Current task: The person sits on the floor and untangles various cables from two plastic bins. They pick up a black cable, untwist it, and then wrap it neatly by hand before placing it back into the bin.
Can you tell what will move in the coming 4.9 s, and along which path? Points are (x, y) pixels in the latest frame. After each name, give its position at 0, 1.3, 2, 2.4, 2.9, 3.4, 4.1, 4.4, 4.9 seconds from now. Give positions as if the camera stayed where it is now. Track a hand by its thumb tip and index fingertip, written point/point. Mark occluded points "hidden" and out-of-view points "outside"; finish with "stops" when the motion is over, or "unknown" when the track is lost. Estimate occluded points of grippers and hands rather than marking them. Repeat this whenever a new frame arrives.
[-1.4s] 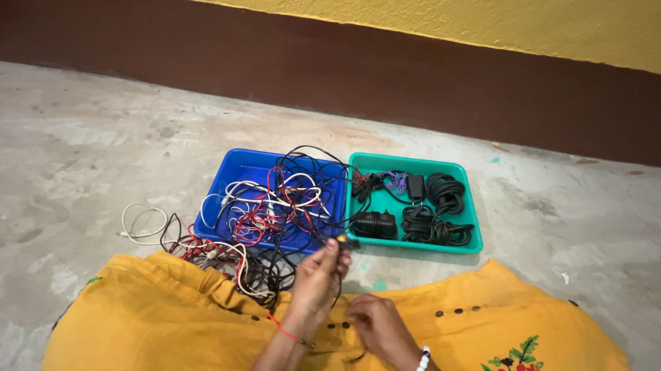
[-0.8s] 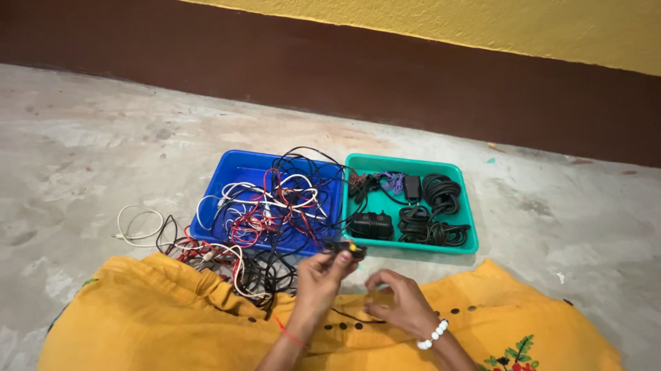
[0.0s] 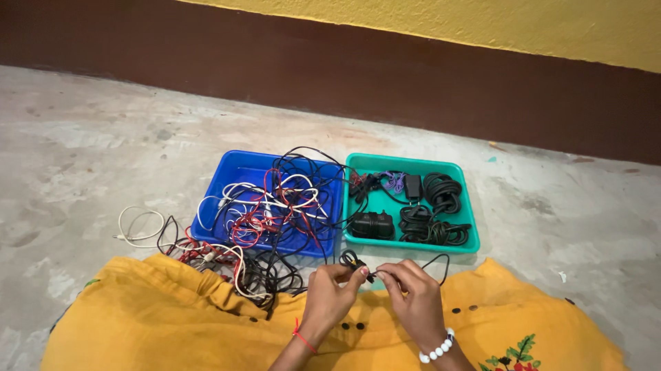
thin black cable with yellow tag: (357, 267) (370, 278) (361, 279) stops
left hand: (365, 271)/(356, 279) (375, 284)/(379, 282) (363, 279)/(363, 274) (364, 281)/(366, 274) (361, 283)/(368, 273) (357, 277)/(364, 276) (363, 282)/(366, 273) (359, 280)/(357, 268) (358, 277)/(364, 270)
right hand: (380, 274)/(381, 269) (386, 281)/(380, 282) (369, 287)/(371, 287) (372, 286)/(371, 286) (373, 289)/(367, 283) (367, 290)/(364, 284) (374, 288)/(372, 286) stops

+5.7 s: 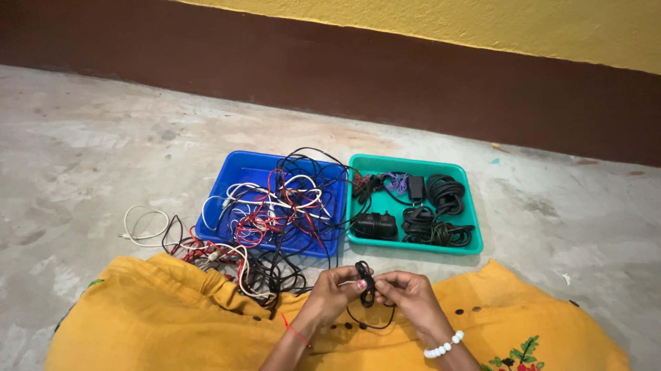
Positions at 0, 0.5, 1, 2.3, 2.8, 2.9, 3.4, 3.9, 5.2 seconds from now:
left hand: (366, 285)/(370, 277) (363, 288)/(366, 274) (365, 284)/(364, 284) (370, 279)/(369, 275) (370, 286)/(363, 277) (367, 285)/(362, 276) (366, 284)/(369, 274) (365, 287)/(372, 276) (377, 294)/(378, 277)
right hand: (379, 284)/(374, 282) (377, 288)/(374, 287) (371, 292)/(367, 292) (384, 280)/(390, 285) (374, 285)/(372, 287) (376, 286)/(371, 288) (375, 286)/(370, 283) stops

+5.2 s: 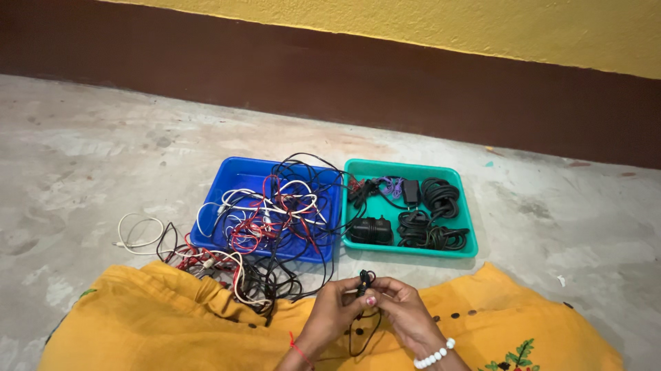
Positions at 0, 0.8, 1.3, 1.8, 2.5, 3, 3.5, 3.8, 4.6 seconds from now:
thin black cable with yellow tag: (362, 292) (361, 290) (357, 293) (357, 290) (357, 290) (357, 329) (347, 340) (352, 339) (358, 344)
left hand: (374, 299)/(374, 282) (363, 295)/(364, 281) (369, 304)/(366, 295) (360, 294)/(357, 278) (367, 299)/(368, 288) (357, 332)/(356, 316) (356, 330)/(356, 317) (357, 330)/(357, 319) (353, 322)/(355, 313)
right hand: (373, 293)/(368, 285) (375, 291)/(370, 284) (368, 295)/(366, 292) (370, 294)/(368, 295) (367, 293)/(369, 288) (358, 333)/(361, 336) unknown

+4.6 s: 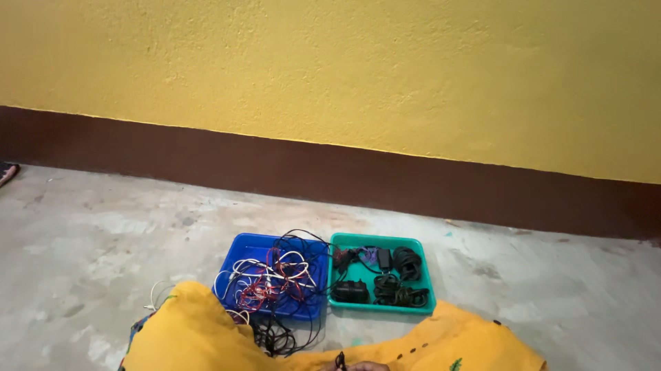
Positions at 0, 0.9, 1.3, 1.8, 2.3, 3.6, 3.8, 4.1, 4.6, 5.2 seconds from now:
thin black cable with yellow tag: (341, 363) (338, 358) (338, 358) (344, 318) (336, 307) (341, 314) (343, 314) (344, 316) (347, 321) (345, 322)
left hand: (336, 341)/(338, 332) (344, 347)/(348, 341) (346, 342)/(352, 338) (342, 311)/(348, 310) (335, 301)/(340, 296) (345, 315)/(345, 307) (345, 310)/(346, 305) (345, 311)/(350, 308) (344, 316)/(347, 303) (343, 315)/(345, 305)
right hand: (341, 358)/(339, 356) (342, 361)/(341, 359) (345, 359)/(344, 359) (352, 318)/(351, 321) (343, 305)/(341, 306) (352, 317)/(349, 320) (352, 314)/(348, 316) (353, 311)/(349, 312) (351, 314)/(352, 315) (352, 319)/(350, 318)

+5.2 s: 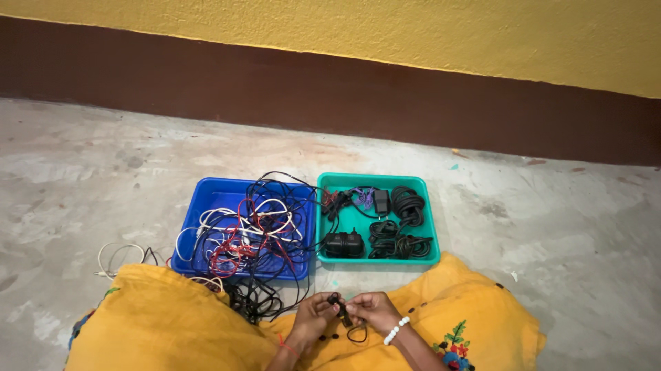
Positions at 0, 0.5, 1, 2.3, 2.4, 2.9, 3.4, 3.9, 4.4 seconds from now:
left hand: (340, 304)/(341, 294) (336, 304)/(340, 296) (338, 308)/(344, 303) (338, 302)/(338, 297) (337, 303)/(337, 302) (347, 316)/(342, 303) (345, 316)/(343, 308) (340, 312)/(346, 315) (347, 318)/(348, 318)

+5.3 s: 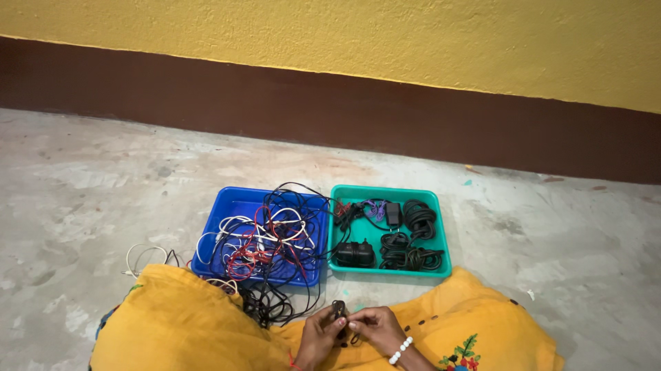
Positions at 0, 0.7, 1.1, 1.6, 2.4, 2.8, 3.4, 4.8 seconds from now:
thin black cable with yellow tag: (340, 318) (342, 320) (341, 321) (341, 319) (339, 320) (338, 322) (340, 327) (343, 345)
left hand: (344, 318)/(345, 309) (349, 322)/(351, 319) (348, 323)/(352, 317) (346, 320)/(350, 316) (338, 315)/(345, 310) (335, 316)/(343, 312) (336, 319)/(348, 317) (341, 335)/(324, 308)

